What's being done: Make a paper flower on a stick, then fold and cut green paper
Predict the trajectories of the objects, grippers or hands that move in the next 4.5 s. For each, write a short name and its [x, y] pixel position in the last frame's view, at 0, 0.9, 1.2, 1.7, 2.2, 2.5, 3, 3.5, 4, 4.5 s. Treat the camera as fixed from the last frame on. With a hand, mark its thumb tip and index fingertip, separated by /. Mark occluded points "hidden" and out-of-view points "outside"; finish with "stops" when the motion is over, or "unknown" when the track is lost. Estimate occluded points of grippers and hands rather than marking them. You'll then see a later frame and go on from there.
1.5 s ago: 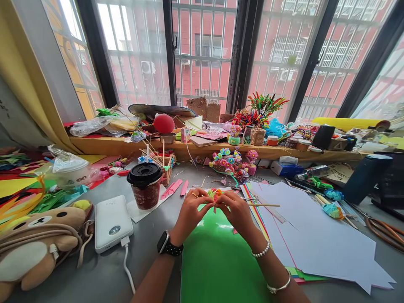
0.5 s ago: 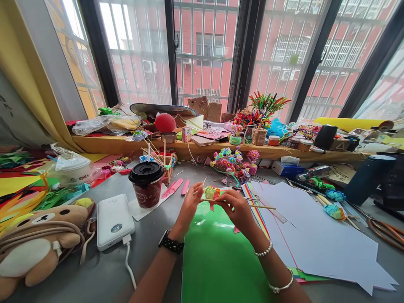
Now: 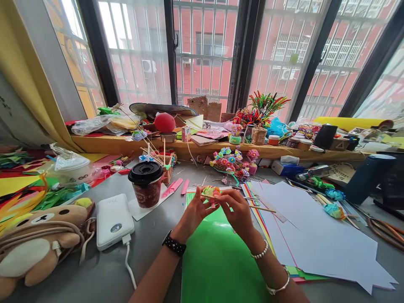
thin wooden stick: [237, 204] [236, 206] [235, 206] [240, 206] [238, 204] [243, 208] [243, 205] [240, 204] [236, 193] [240, 196]
left hand: [200, 186]/[212, 188] [218, 202]/[210, 183] [217, 202]/[210, 185] [218, 202]/[213, 189] [218, 202]/[210, 187] [219, 202]/[217, 197] [214, 197]/[203, 184] [211, 198]/[203, 180] [213, 201]/[204, 181] [216, 212]/[214, 190]
right hand: [220, 200]/[215, 200] [217, 200]/[220, 204] [217, 199]/[217, 199] [221, 199]/[218, 201] [219, 200]/[218, 200] [225, 199]/[220, 200] [220, 201]/[222, 197] [218, 201]/[216, 199] [217, 205]/[220, 192] [219, 206]/[220, 193]

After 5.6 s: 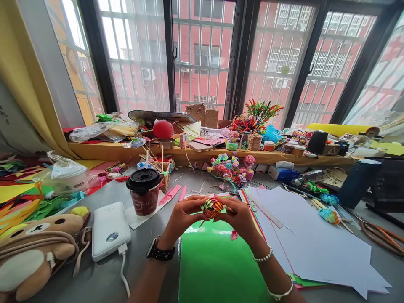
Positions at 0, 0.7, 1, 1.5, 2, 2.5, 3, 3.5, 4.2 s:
multicolored paper flower: [211, 207] [212, 207] [212, 209] [210, 213] [213, 201] [211, 208] [209, 207] [208, 209] [212, 229]
left hand: [208, 219]/[209, 201] [209, 218]/[209, 201] [209, 219]/[209, 200] [207, 223]/[209, 204] [207, 202]/[209, 199] [204, 202]/[208, 201] [202, 199]/[201, 196] [201, 199]/[198, 199] [212, 214]/[209, 214]
right hand: [213, 218]/[212, 198] [213, 216]/[213, 198] [214, 226]/[212, 199] [212, 223]/[211, 206] [215, 211]/[218, 197] [214, 219]/[214, 195] [212, 217]/[212, 202] [210, 220]/[212, 205] [210, 214]/[211, 214]

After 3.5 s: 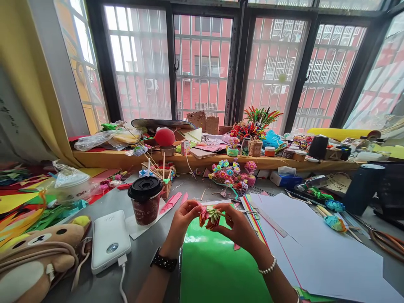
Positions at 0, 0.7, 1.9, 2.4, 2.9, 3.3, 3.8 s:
multicolored paper flower: [210, 217] [213, 239] [211, 240] [212, 239] [212, 239] [213, 238] [213, 234]
thin wooden stick: [232, 210] [232, 214] [232, 225] [232, 228] [232, 227] stops
left hand: [203, 207]/[199, 206] [213, 222]/[210, 222] [213, 225]/[211, 225] [213, 224]/[209, 223] stops
right hand: [212, 229]/[214, 212] [212, 222]/[212, 222] [213, 224]/[218, 226] [212, 223]/[215, 225] [210, 225]/[214, 226] [211, 224]/[214, 224] [213, 221]/[214, 221]

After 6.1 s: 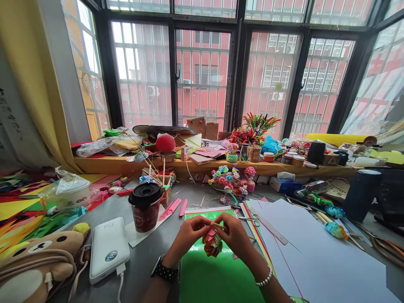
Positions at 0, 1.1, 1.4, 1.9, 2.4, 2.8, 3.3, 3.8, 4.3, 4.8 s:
multicolored paper flower: [212, 242] [211, 242] [212, 243] [212, 244] [212, 228] [209, 227] [208, 230] [209, 225] [209, 226] [212, 222]
thin wooden stick: [232, 231] [232, 232] [233, 232] [232, 233] [236, 218] [235, 218] [236, 221] [235, 218] [233, 218] [237, 217]
left hand: [213, 227]/[214, 225] [213, 227]/[213, 227] [214, 226]/[212, 227] [213, 227]/[213, 227] [215, 228]/[215, 219] [217, 231]/[215, 221] [217, 231]/[214, 222] [217, 225]/[217, 219] [215, 226]/[213, 215] [214, 223]/[215, 215]
right hand: [215, 227]/[215, 228] [214, 228]/[214, 230] [214, 227]/[214, 229] [214, 228]/[214, 230] [217, 221]/[217, 222] [219, 220]/[218, 221] [218, 221]/[216, 222] [218, 220]/[216, 221] [219, 220]/[214, 217] [225, 216]/[218, 214]

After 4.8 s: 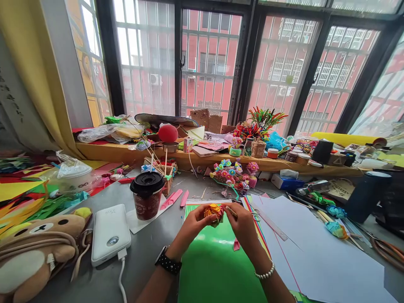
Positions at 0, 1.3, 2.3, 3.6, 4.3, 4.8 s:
multicolored paper flower: [213, 215] [216, 214] [213, 213] [207, 213] [206, 219] [204, 219]
thin wooden stick: [239, 211] [240, 210] [239, 212] [231, 225] stops
left hand: [216, 216]/[216, 208] [220, 226]/[215, 208] [205, 203]/[218, 214] [205, 202]/[209, 210] [207, 207]/[207, 211] [205, 205]/[205, 209]
right hand: [226, 209]/[220, 207] [228, 206]/[223, 206] [224, 214]/[224, 212] [209, 221]/[209, 224] [207, 225]/[208, 230] [204, 226]/[209, 225]

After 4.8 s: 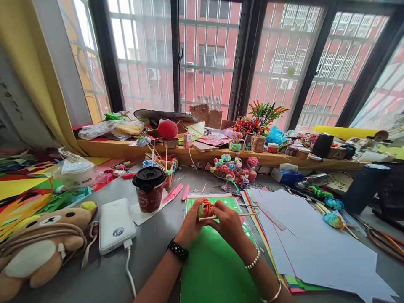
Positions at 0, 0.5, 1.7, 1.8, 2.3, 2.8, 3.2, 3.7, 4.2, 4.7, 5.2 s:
multicolored paper flower: [205, 210] [202, 208] [203, 208] [202, 208] [205, 209] [205, 210] [206, 210] [209, 203] [206, 200] [211, 200] [213, 203]
thin wooden stick: [229, 216] [230, 215] [230, 215] [228, 216] [228, 218] [227, 219] [227, 220] [229, 217] [236, 200] [237, 207] [233, 213]
left hand: [206, 198]/[206, 201] [203, 197]/[205, 195] [198, 192]/[205, 197] [196, 191]/[202, 197] [203, 197]/[204, 199] [199, 194]/[201, 203] [203, 196]/[204, 205] [202, 194]/[212, 195] [209, 198]/[206, 192] [217, 208]/[213, 194] [221, 213]/[217, 195]
right hand: [205, 217]/[210, 216] [204, 219]/[208, 214] [202, 221]/[210, 221] [202, 221]/[211, 223] [207, 216]/[213, 222] [207, 218]/[212, 224] [207, 217]/[211, 222] [207, 210]/[215, 220] [227, 197]/[220, 189] [221, 205]/[221, 207] [218, 212]/[220, 211]

